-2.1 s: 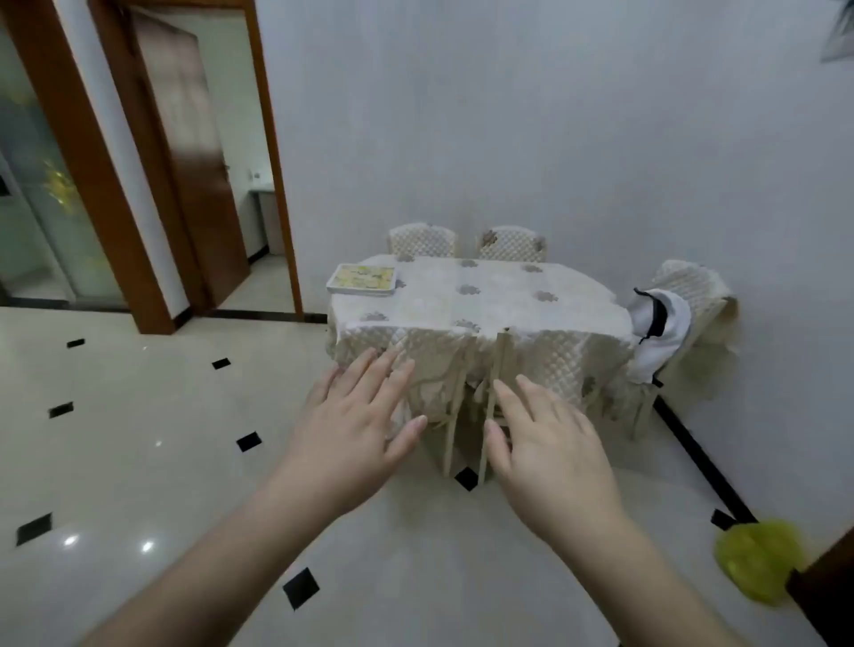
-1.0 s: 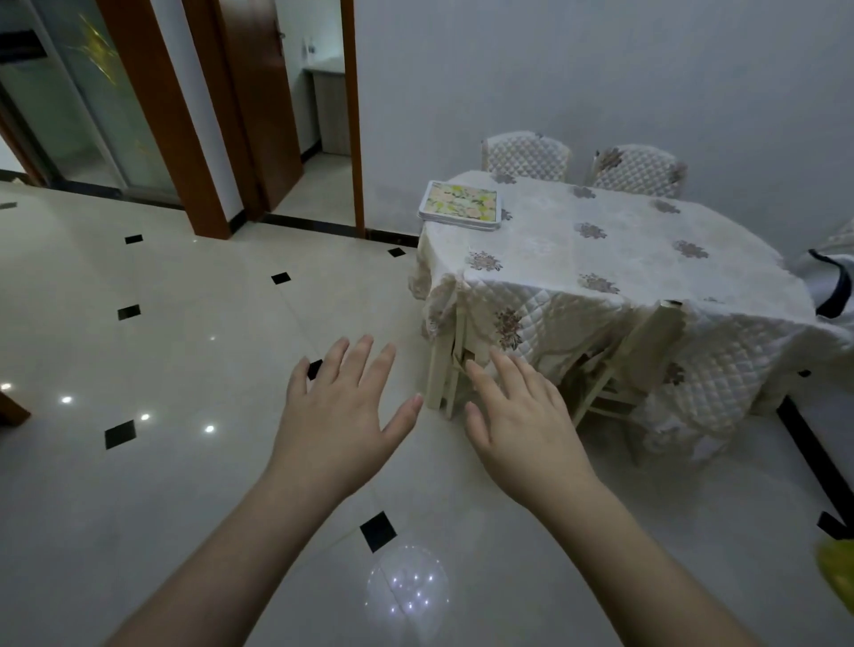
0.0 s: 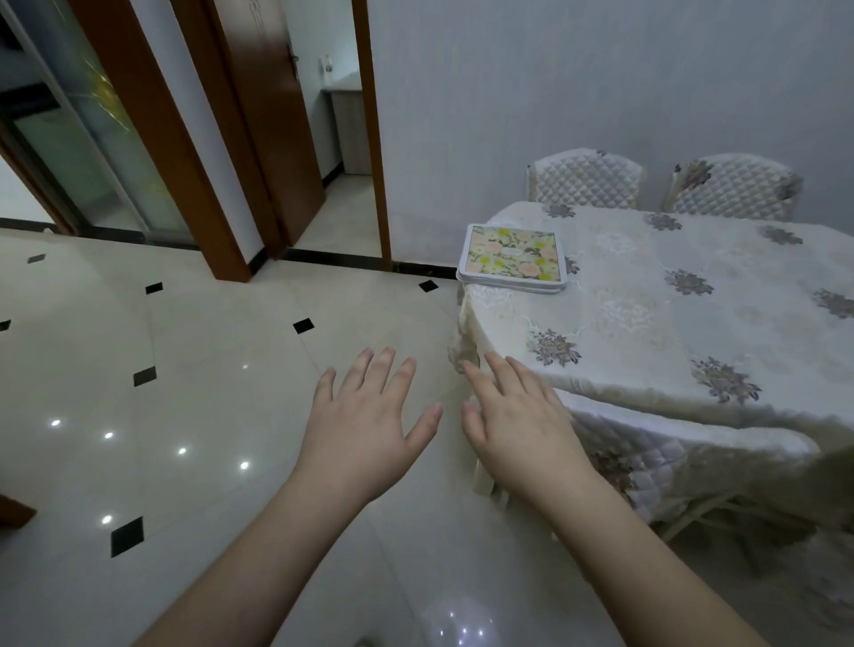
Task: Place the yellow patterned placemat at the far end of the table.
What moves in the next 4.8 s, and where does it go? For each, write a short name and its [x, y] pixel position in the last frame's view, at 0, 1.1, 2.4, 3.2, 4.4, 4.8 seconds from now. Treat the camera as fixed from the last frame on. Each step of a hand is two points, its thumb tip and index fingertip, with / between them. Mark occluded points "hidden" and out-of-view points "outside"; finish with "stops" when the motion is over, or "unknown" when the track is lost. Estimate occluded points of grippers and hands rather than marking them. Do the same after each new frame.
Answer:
left hand: [437, 404]/[414, 346] [426, 219]/[430, 209] [477, 193]/[490, 201] [507, 227]/[523, 226] [509, 226]/[523, 222] [511, 219]/[518, 224]
right hand: [467, 400]/[466, 366] [459, 236]/[467, 234] [483, 225]/[497, 229] [505, 241]/[527, 248] [500, 261]/[520, 275] [507, 259]/[526, 271]

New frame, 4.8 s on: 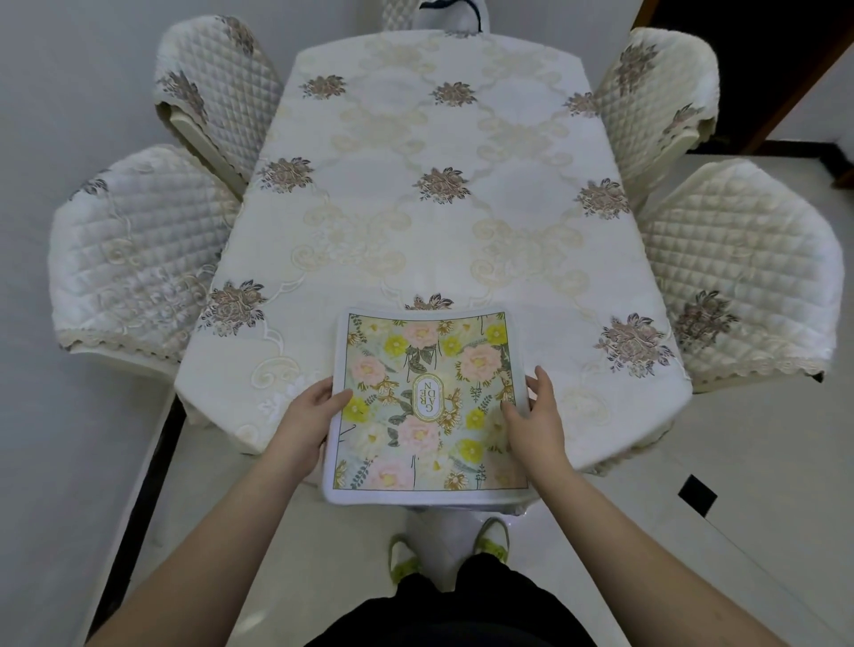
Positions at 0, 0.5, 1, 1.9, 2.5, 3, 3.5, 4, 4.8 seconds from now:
yellow floral placemat: [427, 398] [435, 391] [498, 386] [786, 439] outside outside outside outside outside
left hand: [351, 392]/[349, 379] [356, 398]/[354, 364] [420, 373]/[417, 339] [699, 395]/[698, 366] [827, 314]/[832, 295] outside outside outside outside
right hand: [508, 399]/[538, 366] [518, 402]/[524, 374] [595, 424]/[611, 386] outside outside outside outside outside outside

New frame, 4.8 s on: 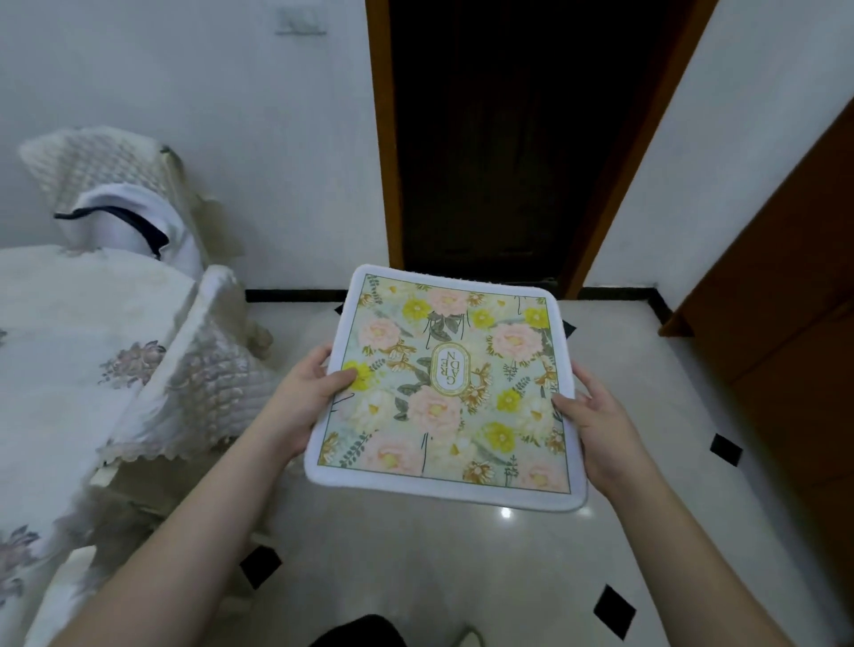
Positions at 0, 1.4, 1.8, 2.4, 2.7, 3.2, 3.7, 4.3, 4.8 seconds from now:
yellow floral placemat: [450, 376] [300, 189] [246, 185] [135, 218] [115, 236] [107, 247] [75, 274] [58, 315] [42, 342]
left hand: [358, 374]/[359, 354] [249, 204]/[241, 201] [200, 211]/[187, 210] [89, 256]/[71, 257] [73, 279]/[54, 281] [90, 280]/[69, 291] [84, 308]/[65, 322] [102, 349]/[100, 353] [107, 356]/[103, 358]
right hand: [552, 395]/[560, 363] [353, 178]/[348, 167] [295, 168]/[283, 156] [186, 189]/[171, 181] [160, 206]/[140, 195] [136, 218]/[120, 219] [83, 242]/[63, 245] [24, 286]/[1, 296] outside

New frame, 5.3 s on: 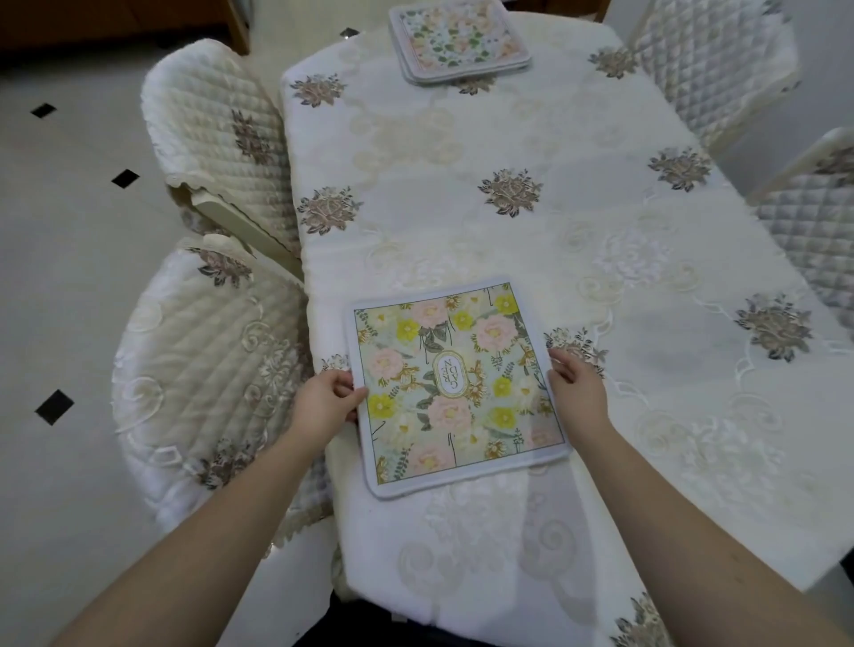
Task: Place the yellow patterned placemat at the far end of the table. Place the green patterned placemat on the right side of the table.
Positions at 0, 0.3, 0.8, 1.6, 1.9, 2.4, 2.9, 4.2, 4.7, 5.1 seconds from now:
left hand: [365, 390]/[358, 390] [365, 386]/[350, 381] [440, 392]/[428, 358] [412, 327]/[409, 292] [415, 323]/[404, 291] [383, 351]/[373, 314] [435, 431]/[423, 393] [353, 497]/[330, 430] outside/[66, 621] outside
right hand: [552, 373]/[549, 351] [556, 373]/[552, 351] [450, 374]/[454, 343] [437, 315]/[436, 285] [446, 312]/[450, 287] [474, 350]/[487, 322] [456, 420]/[464, 386] [437, 466]/[454, 427] outside/[222, 580] outside

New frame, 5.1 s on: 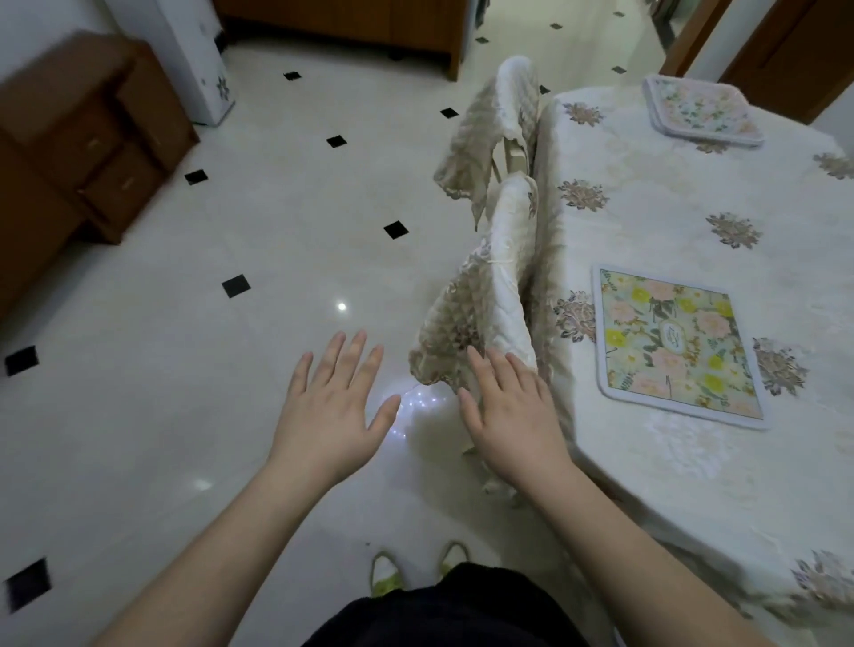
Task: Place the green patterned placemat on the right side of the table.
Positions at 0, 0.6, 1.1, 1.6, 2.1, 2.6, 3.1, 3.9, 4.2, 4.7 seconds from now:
left hand: [392, 394]/[373, 347] [381, 322]/[364, 284] [275, 220]/[271, 199] [282, 157]/[284, 147] [336, 106]/[335, 101] [315, 53]/[318, 53] outside outside outside outside
right hand: [465, 391]/[475, 359] [410, 323]/[412, 299] [309, 222]/[319, 208] [324, 164]/[337, 160] [365, 100]/[372, 104] [339, 49]/[351, 54] [371, 13]/[387, 25] outside outside outside

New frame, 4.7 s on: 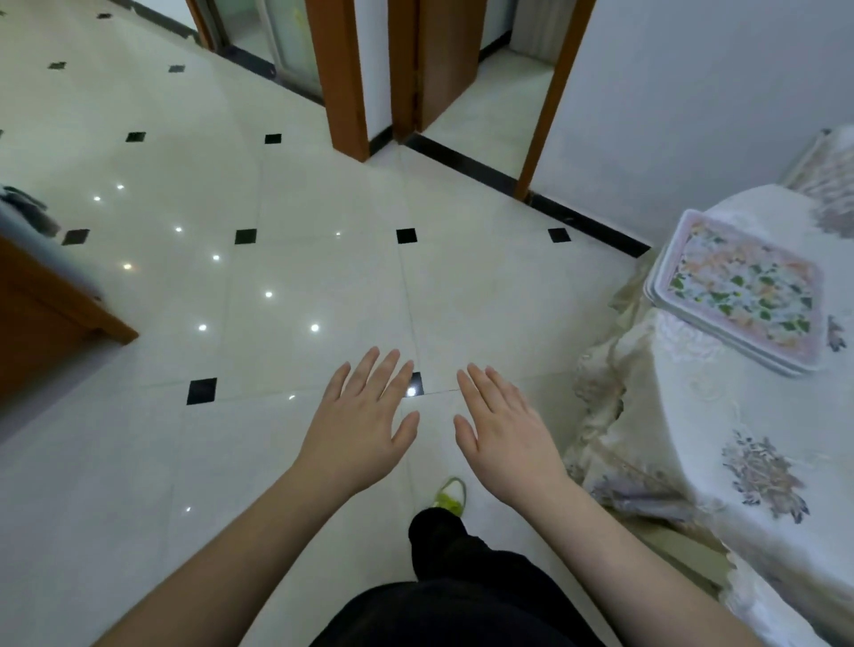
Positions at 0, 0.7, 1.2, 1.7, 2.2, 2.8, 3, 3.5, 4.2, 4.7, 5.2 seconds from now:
pink-bordered placemat with green leaves: [742, 285] [742, 285] [742, 285] [742, 285] [742, 285] [742, 285] [742, 285] [750, 265] [763, 244] [804, 248] [808, 306]
left hand: [415, 410]/[407, 362] [496, 219]/[491, 206] [543, 149]/[556, 143] [641, 176]/[647, 177] [728, 195]/[741, 214] [735, 234]/[745, 256] [736, 245]/[754, 261] [741, 243]/[762, 250] [773, 215]/[781, 222] [831, 213]/[839, 223] [833, 264]/[840, 274]
right hand: [461, 416]/[466, 378] [533, 236]/[539, 225] [565, 187]/[580, 189] [676, 186]/[697, 193] [720, 222]/[734, 240] [708, 267]/[740, 291] [714, 280]/[746, 309] [729, 294]/[741, 319] [737, 284]/[754, 292] [762, 290]/[788, 291] [757, 358]/[792, 367]

